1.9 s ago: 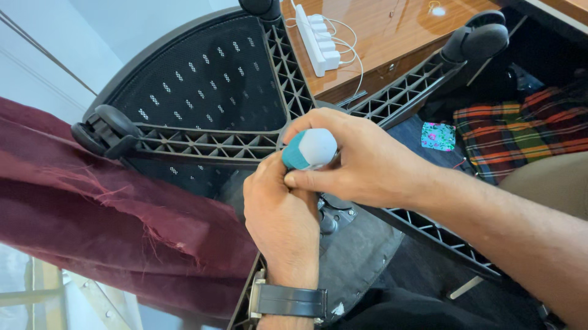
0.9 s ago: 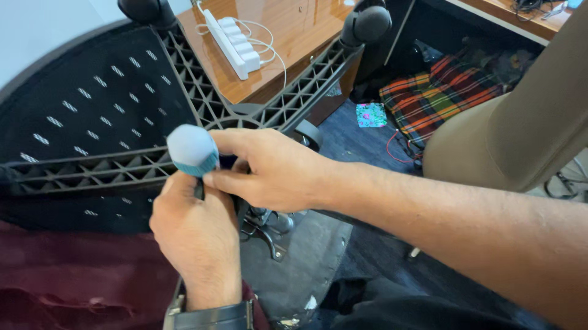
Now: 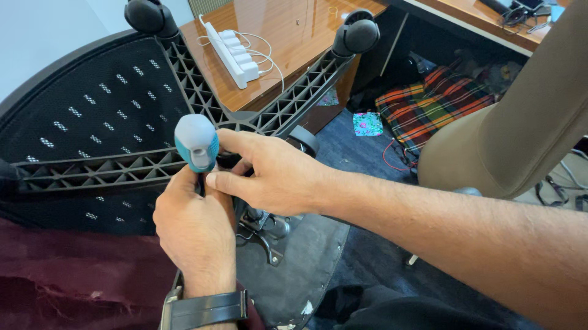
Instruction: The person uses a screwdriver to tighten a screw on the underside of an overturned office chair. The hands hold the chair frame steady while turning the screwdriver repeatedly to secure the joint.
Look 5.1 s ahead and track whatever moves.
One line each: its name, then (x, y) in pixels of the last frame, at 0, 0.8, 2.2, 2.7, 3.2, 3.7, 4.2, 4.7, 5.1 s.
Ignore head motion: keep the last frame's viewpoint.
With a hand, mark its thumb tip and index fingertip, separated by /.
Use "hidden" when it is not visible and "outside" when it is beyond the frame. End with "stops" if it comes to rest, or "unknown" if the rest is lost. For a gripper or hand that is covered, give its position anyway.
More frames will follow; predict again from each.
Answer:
teal and grey screwdriver: (198, 147) (208, 138) (209, 139) (212, 144) (213, 143) (209, 146) (210, 150) (221, 150) (224, 150)
left hand: (220, 170)/(207, 164) (212, 160)/(202, 149) (218, 167)/(201, 155) (215, 166)/(203, 157) (215, 169)/(204, 157) (219, 172)/(203, 155) (216, 171)/(204, 162) (218, 172)/(208, 159) (223, 173)/(209, 164)
right hand: (212, 182)/(206, 156) (199, 173)/(201, 147) (205, 178)/(208, 145) (201, 178)/(191, 152) (203, 177)/(213, 146) (210, 183)/(197, 147) (214, 176)/(190, 150) (213, 178)/(203, 149) (209, 178)/(196, 153)

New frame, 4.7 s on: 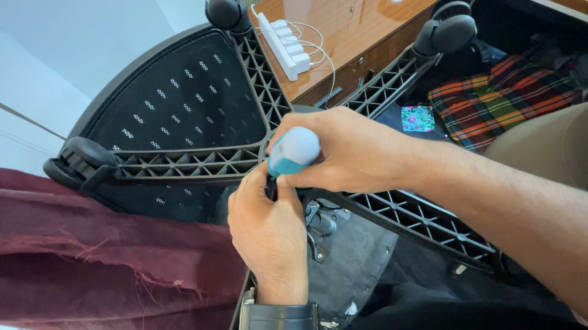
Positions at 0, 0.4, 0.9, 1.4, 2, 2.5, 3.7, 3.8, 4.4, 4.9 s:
right hand: (286, 184)/(276, 153) (284, 184)/(271, 157) (292, 183)/(285, 151) (287, 181)/(268, 152) (288, 186)/(278, 146) (293, 182)/(271, 152) (285, 179)/(273, 154) (294, 190)/(300, 161) (288, 181)/(280, 149) (285, 192)/(259, 143)

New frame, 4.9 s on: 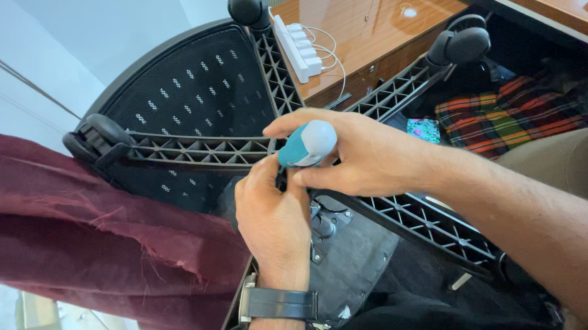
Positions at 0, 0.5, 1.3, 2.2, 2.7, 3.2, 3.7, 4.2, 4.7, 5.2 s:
teal and grey screwdriver: (305, 147) (288, 150) (298, 153) (284, 151) (280, 154) stops
right hand: (296, 183)/(274, 136) (299, 169)/(282, 138) (301, 180)/(285, 157) (287, 179)/(293, 156) (293, 175)/(281, 152) (289, 179)/(281, 155) (292, 178)/(281, 153) (290, 179)/(276, 153) (290, 179)/(274, 147) (290, 181)/(273, 154)

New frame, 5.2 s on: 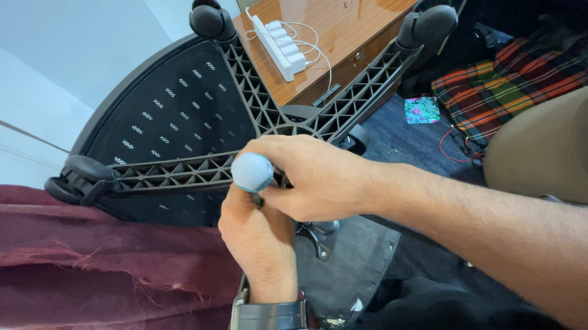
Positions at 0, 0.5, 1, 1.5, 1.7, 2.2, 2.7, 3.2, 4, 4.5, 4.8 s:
teal and grey screwdriver: (252, 173) (259, 171) (263, 178) (263, 174) (261, 168) (254, 169) (254, 171) (256, 172) (256, 170) (263, 168) (263, 165)
left hand: (277, 180)/(262, 165) (277, 181)/(268, 169) (271, 181)/(266, 171) (274, 180)/(269, 168) (275, 185)/(268, 168) (274, 180)/(267, 174) (281, 176)/(270, 174) (278, 180)/(271, 177) (270, 180)/(260, 171) (268, 181)/(261, 162) (267, 180)/(256, 168)
right hand: (261, 197)/(241, 171) (269, 197)/(254, 176) (266, 199)/(237, 179) (273, 199)/(250, 171) (269, 199)/(254, 166) (260, 195)/(240, 168) (261, 198)/(249, 177) (264, 204)/(259, 180) (266, 194)/(252, 172) (266, 200)/(259, 165) (269, 196)/(268, 164)

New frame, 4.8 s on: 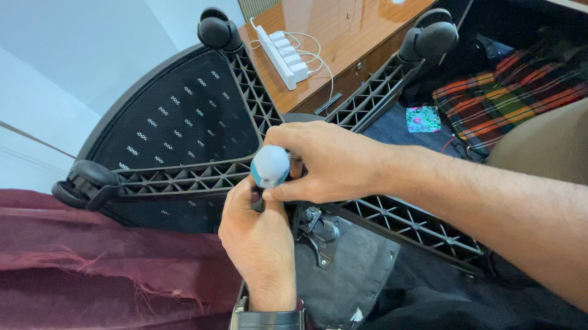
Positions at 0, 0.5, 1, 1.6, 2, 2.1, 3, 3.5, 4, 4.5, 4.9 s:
right hand: (274, 198)/(274, 167) (278, 195)/(245, 156) (270, 205)/(267, 163) (266, 201)/(271, 167) (267, 207)/(252, 170) (270, 204)/(246, 178) (270, 201)/(250, 162) (272, 198)/(274, 167) (269, 197)/(250, 165) (277, 202)/(282, 164) (277, 202)/(260, 161)

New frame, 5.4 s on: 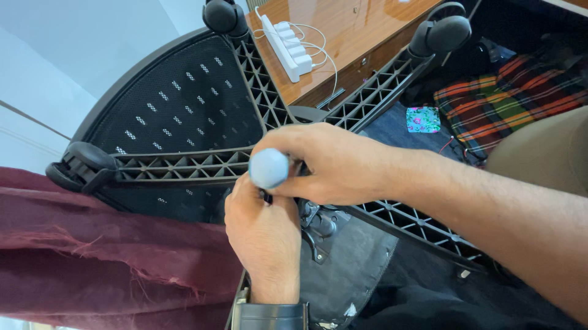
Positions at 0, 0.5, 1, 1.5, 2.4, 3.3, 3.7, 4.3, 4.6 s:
teal and grey screwdriver: (268, 171) (283, 154) (284, 157) (280, 160) (270, 166) (279, 161) (278, 160) (271, 166) (271, 168)
right hand: (274, 196)/(254, 164) (266, 196)/(256, 146) (280, 190)/(280, 157) (276, 195)/(256, 149) (275, 199)/(257, 149) (277, 190)/(278, 159) (271, 191)/(270, 162) (275, 192)/(252, 165) (277, 188)/(250, 162)

